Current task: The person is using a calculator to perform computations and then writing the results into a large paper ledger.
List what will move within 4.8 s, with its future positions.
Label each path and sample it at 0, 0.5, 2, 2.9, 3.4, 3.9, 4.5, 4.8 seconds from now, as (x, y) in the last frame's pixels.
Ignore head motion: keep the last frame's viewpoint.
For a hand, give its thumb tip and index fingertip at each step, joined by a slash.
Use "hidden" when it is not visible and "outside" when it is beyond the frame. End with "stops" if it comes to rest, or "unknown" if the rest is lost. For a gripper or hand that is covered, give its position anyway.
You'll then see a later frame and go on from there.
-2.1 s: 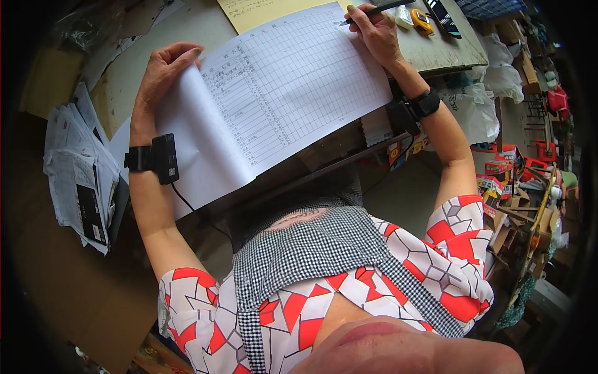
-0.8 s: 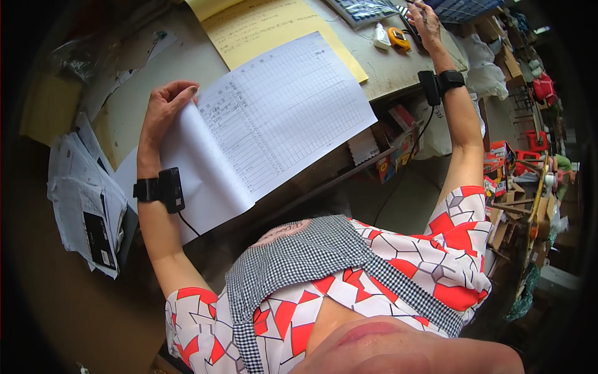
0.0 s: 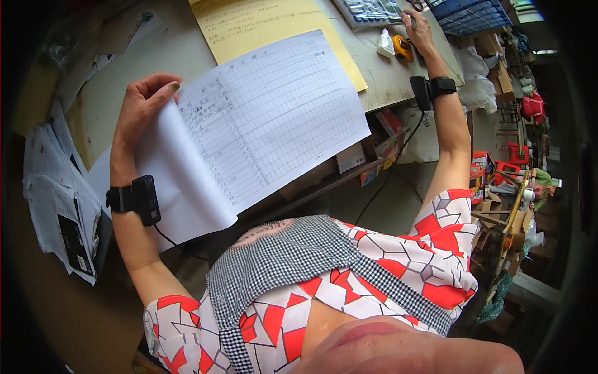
black pen: (413, 22) (419, 15) (359, 18) (336, 47) (380, 29) (401, 27) (349, 44) (301, 82)
gray plastic-wrapped calculator: (370, 10) outside (269, 41) (288, 5) stops
white paper ledger: (232, 131) (229, 141) (247, 143) (239, 139) (250, 137) (252, 132) (241, 140) (241, 139)
left hand: (174, 88)/(179, 83) (178, 86)/(182, 81) (204, 79)/(206, 73) (189, 83)/(194, 81) (178, 90)/(183, 83) (177, 87)/(182, 78) (186, 79)/(190, 75) (191, 79)/(195, 75)
right hand: (402, 14)/(404, 10) (404, 8)/(400, 7) (329, 26)/outside (308, 37)/(298, 22) (349, 20)/outside (368, 18)/outside (317, 58)/(315, 18) (281, 104)/(265, 69)

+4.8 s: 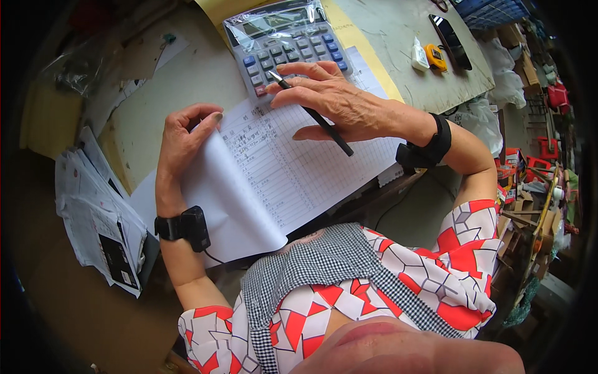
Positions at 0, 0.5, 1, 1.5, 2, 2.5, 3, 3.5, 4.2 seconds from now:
black pen: (313, 113) (322, 84) (326, 87) (336, 80) (345, 90) (335, 83) (333, 69) (341, 79) (358, 72)
white paper ledger: (269, 166) (270, 164) (271, 168) (271, 169) (271, 174) (270, 175) (269, 174) (270, 172) (259, 180)
right hand: (298, 135)/(278, 107) (299, 101)/(285, 69) (302, 103)/(290, 73) (307, 98)/(299, 65) (317, 106)/(307, 76) (312, 98)/(299, 67) (305, 90)/(294, 55) (311, 95)/(301, 65) (332, 77)/(324, 49)

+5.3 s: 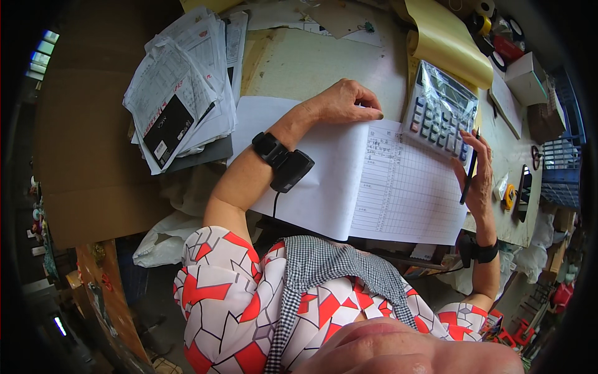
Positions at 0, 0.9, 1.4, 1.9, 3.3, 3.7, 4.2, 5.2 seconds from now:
black pen: (471, 168) (470, 170) (472, 172) (483, 168) (494, 168) (490, 144) (488, 138) (482, 125)
gray plastic-wrapped calculator: (442, 111) (442, 111) (442, 111) (442, 111) (442, 111) (442, 111) (427, 115) (433, 111)
white paper ledger: (357, 178) (357, 180) (358, 182) (366, 181) (368, 184) (369, 182) (354, 171) (362, 175)
left hand: (377, 117)/(376, 115) (378, 120)/(376, 118) (377, 119)/(378, 118) (360, 113)/(363, 113) (358, 111)/(362, 109) (358, 111)/(361, 107) (345, 108)/(350, 102) (374, 132)/(379, 102)
right hand: (453, 159)/(464, 139) (452, 161)/(464, 140) (454, 163)/(467, 142) (472, 153)/(477, 139) (486, 143)/(493, 132) (483, 124)/(482, 114) (466, 100)/(450, 95) (479, 114)/(465, 99)

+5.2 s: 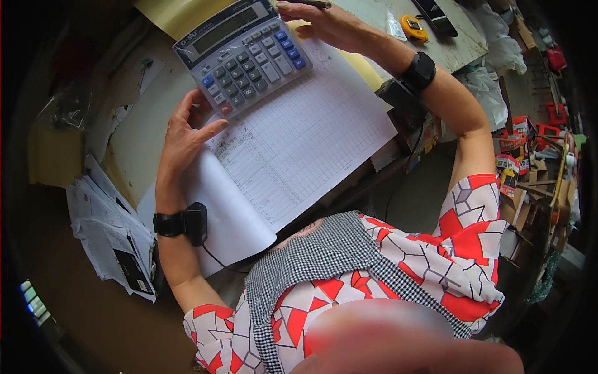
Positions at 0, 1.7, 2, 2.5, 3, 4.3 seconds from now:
black pen: (308, 3) (332, 21) (331, 30) (284, 84) (287, 91) (350, 74)
left hand: (227, 125)/(211, 96) (230, 115)/(214, 72) (231, 114)/(212, 73) (230, 114)/(214, 71) (231, 114)/(214, 71) (227, 117)/(212, 79)
right hand: (288, 1)/(270, 3) (289, 12)/(290, 5) (299, 20)/outside (269, 104)/(248, 79) (273, 109)/(252, 86) (324, 70)/(318, 59)

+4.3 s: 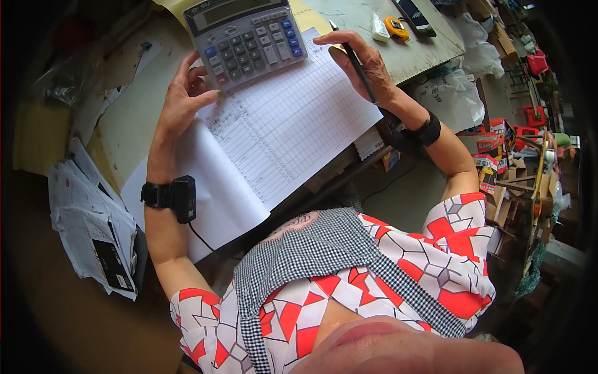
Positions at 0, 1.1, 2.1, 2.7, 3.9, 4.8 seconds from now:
black pen: (355, 64) (345, 29) (344, 28) (364, 31) (356, 29) (359, 29)
right hand: (328, 56)/(324, 43) (313, 38)/(312, 42) (314, 38)/(317, 41) (331, 35)/(330, 42) (327, 35)/(327, 42) (333, 32)/(332, 40)

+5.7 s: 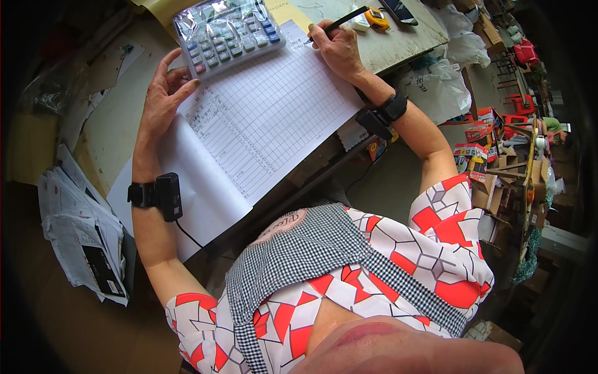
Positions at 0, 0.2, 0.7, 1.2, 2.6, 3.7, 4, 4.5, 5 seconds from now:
black pen: (338, 22) (341, 23) (342, 22) (301, 50) (303, 25) (281, 87) (290, 105) (292, 120) (299, 104)
gray plastic-wrapped calculator: (228, 33) (229, 33) (219, 39) (209, 53) (247, 17) (247, 17) (247, 17) hidden hidden
white paper ledger: (235, 136) (235, 136) (235, 136) (235, 136) (235, 136) (205, 136) stops
left hand: (199, 84)/(182, 52) (199, 84)/(183, 52) (200, 83)/(183, 52) (199, 77)/(185, 51) (211, 45)/(198, 27) (187, 84)/(183, 84) (180, 85)/(172, 92) (176, 76)/(170, 91) (165, 78)/(161, 86)
right hand: (312, 28)/(311, 37) (314, 28)/(313, 36) (315, 28)/(316, 36) (269, 51)/(269, 35) (279, 25)/(272, 15) (264, 91)/(253, 75) (281, 127)/(259, 95) (286, 135)/(265, 108) (284, 120)/(269, 91)

